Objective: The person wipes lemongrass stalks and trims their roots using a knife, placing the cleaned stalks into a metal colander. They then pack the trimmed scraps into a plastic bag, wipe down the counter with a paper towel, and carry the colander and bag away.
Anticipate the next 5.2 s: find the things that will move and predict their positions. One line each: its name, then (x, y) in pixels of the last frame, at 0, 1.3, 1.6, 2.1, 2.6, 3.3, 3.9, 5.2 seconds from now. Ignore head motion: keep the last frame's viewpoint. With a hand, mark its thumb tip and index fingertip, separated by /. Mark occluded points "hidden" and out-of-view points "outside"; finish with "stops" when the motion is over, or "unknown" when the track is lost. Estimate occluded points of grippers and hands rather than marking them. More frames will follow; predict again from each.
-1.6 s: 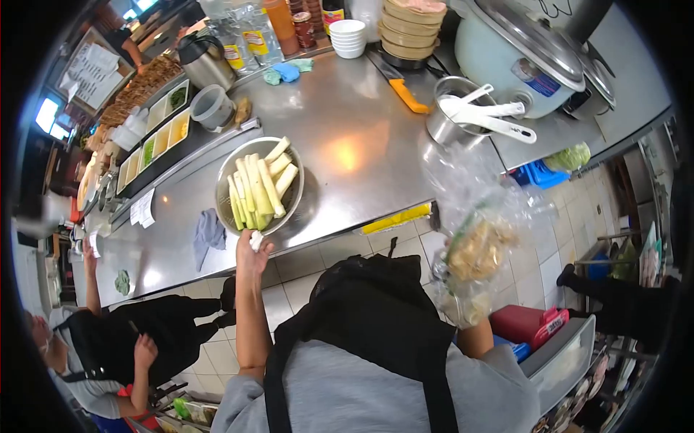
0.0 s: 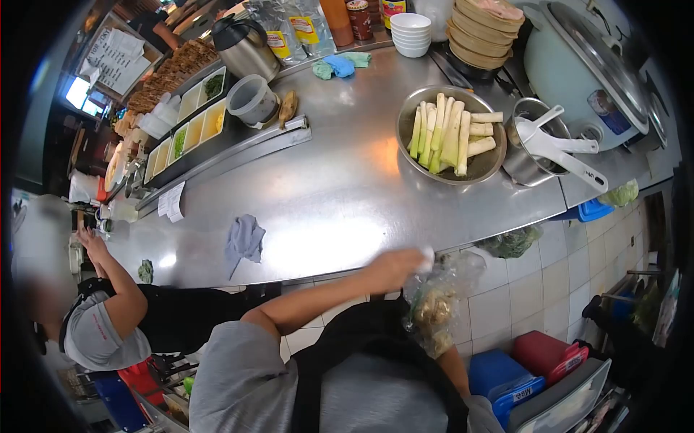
metal colander of lemongrass stalks: (451, 135) (451, 135) (452, 137) (447, 139) (444, 148) (267, 403) (196, 421) (171, 415)
clear plastic bag of scraps: (438, 301) (458, 299) (472, 286) (477, 281) (465, 279) (366, 325) (256, 360) (164, 360)
crumpled white paper towel: (425, 259) (417, 203) (446, 196) (455, 267) (440, 205) (329, 430) (244, 431) (189, 418)
left hand: (408, 252)/(417, 241) (412, 196)/(422, 196) (445, 168)/(446, 184) (440, 261)/(439, 258) (433, 189)/(437, 192) (311, 421)/(317, 422) (233, 429)/(235, 428) (186, 418)/(186, 417)
right hand: (440, 304)/(427, 295) (460, 295)/(447, 286) (479, 281)/(464, 277) (475, 267)/(459, 266) (471, 270)/(457, 273) (360, 298)/(351, 313) (247, 349)/(250, 364) (164, 356)/(168, 362)

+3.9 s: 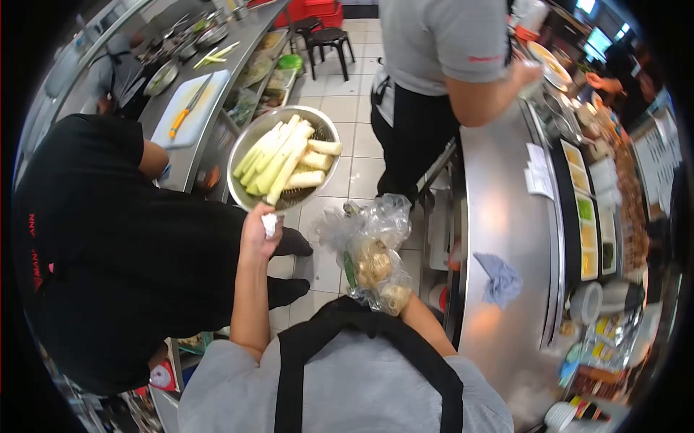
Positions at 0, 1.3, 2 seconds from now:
metal colander of lemongrass stalks: (284, 159) (263, 48) (281, 33)
clear plastic bag of scraps: (371, 257) (338, 56) (360, 18)
crumpled white paper towel: (269, 224) (261, 74) (271, 50)
left hand: (270, 205)/(274, 210) (260, 69)/(261, 69) (270, 48)/(272, 49)
right hand: (385, 247)/(366, 245) (346, 58)/(336, 60) (361, 16)/(357, 19)

